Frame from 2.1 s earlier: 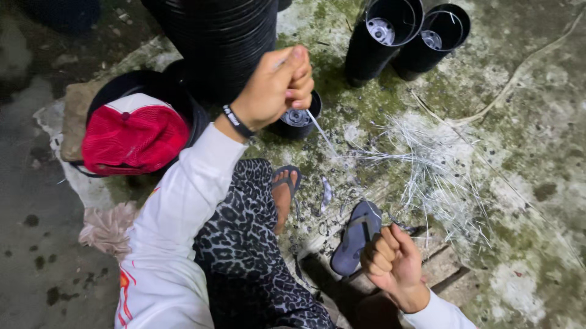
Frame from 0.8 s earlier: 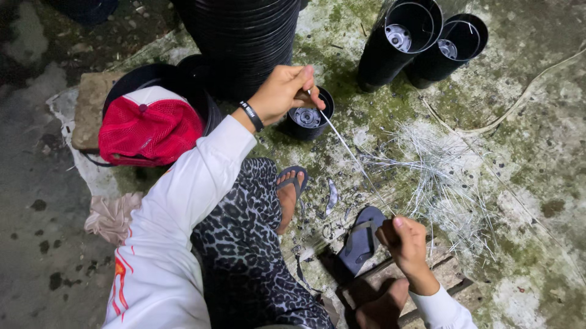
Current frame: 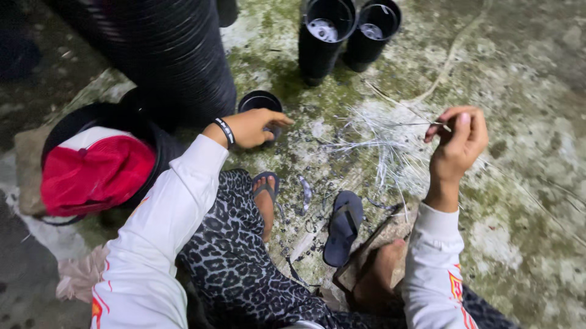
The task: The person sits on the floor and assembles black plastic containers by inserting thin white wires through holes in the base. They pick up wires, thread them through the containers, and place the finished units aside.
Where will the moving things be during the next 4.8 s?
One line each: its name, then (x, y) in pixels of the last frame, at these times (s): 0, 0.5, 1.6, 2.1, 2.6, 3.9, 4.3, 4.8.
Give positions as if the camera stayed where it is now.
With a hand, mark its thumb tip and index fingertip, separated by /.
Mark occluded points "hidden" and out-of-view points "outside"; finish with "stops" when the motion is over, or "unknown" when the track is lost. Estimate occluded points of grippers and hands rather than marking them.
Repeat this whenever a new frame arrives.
thin white wire hanger: (421, 124) (352, 141) (331, 133) (331, 133) (329, 132) (328, 127) (320, 127) (305, 80)
left hand: (276, 134)/(294, 121) (336, 158)/(335, 155) (328, 133)/(327, 130) (327, 133)/(326, 133) (326, 133)/(322, 130) (322, 134)/(321, 126) (318, 128)/(316, 120) (303, 99)/(299, 92)
right hand: (463, 112)/(446, 118) (375, 106)/(368, 118) (334, 128)/(336, 127) (334, 125)/(338, 128) (330, 129)/(337, 131) (327, 131)/(334, 122) (319, 139)/(323, 126) (309, 152)/(312, 157)

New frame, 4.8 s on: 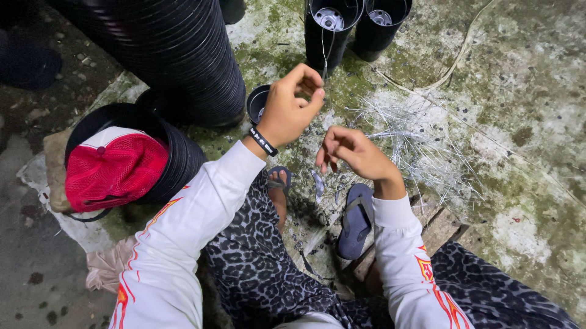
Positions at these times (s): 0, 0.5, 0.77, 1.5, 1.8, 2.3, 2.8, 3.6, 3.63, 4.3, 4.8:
thin white wire hanger: (325, 73) (344, 97) (348, 101) (344, 103) (340, 101) (339, 102) (337, 103) (342, 104) (342, 104) (343, 105) (328, 94)
left hand: (323, 93)/(319, 86) (339, 112)/(338, 104) (343, 117)/(343, 109) (342, 117)/(342, 108) (340, 114)/(339, 102) (338, 114)/(347, 104) (340, 119)/(343, 112) (336, 112)/(338, 108) (335, 110)/(337, 107) (335, 107)/(338, 105) (313, 69)/(314, 72)
right hand: (329, 146)/(332, 152) (341, 130)/(342, 126) (348, 126)/(350, 129) (346, 128)/(361, 119) (340, 131)/(351, 127) (347, 129)/(352, 127) (346, 133)/(347, 129) (356, 125)/(358, 125) (355, 126)/(356, 125) (350, 128)/(351, 127) (348, 134)/(348, 136)

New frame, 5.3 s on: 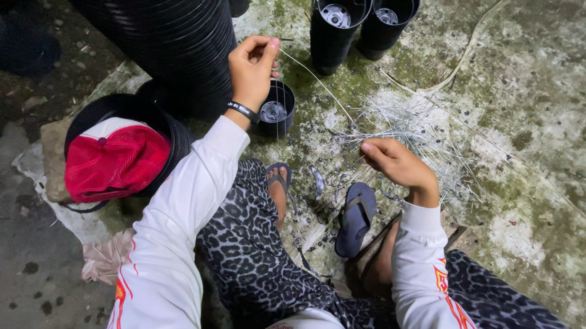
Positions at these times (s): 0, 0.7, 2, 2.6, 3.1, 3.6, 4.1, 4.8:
thin white wire hanger: (307, 71) (294, 53) (367, 126) (468, 116) (479, 116) (430, 134) (426, 121) (407, 116)
left hand: (277, 43)/(277, 46) (289, 34)/(289, 36) (359, 126)/(356, 119) (331, 145)/(332, 154) (337, 146)/(320, 158) (318, 129)/(315, 124) (302, 117)/(293, 114) (282, 119)/(280, 122)
right hand: (362, 146)/(372, 162) (340, 147)/(348, 152) (376, 119)/(377, 117) (478, 109)/(479, 116) (496, 107)/(495, 116) (437, 118)/(437, 120) (439, 111)/(441, 113) (420, 106)/(423, 108)

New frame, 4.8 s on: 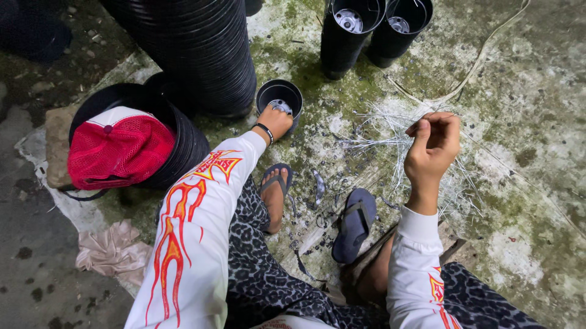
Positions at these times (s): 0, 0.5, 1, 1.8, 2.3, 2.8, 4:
black plastic pot: (279, 101) (311, 90) (370, 204) (353, 214) (353, 214) (353, 214) (330, 206)
thin white wire hanger: (412, 128) hidden hidden outside (448, 157) (411, 177) (357, 180)
left hand: (285, 121)/(283, 124) (298, 102)/(299, 100) (314, 179)/(323, 178) (288, 145)/(282, 114) (319, 159)/(317, 153) (306, 155)/(307, 153) (307, 159)/(305, 157)
right hand: (425, 119)/(428, 121) (538, 78)/(535, 83) outside outside outside (563, 243)/(505, 183) (401, 236)/(401, 232)

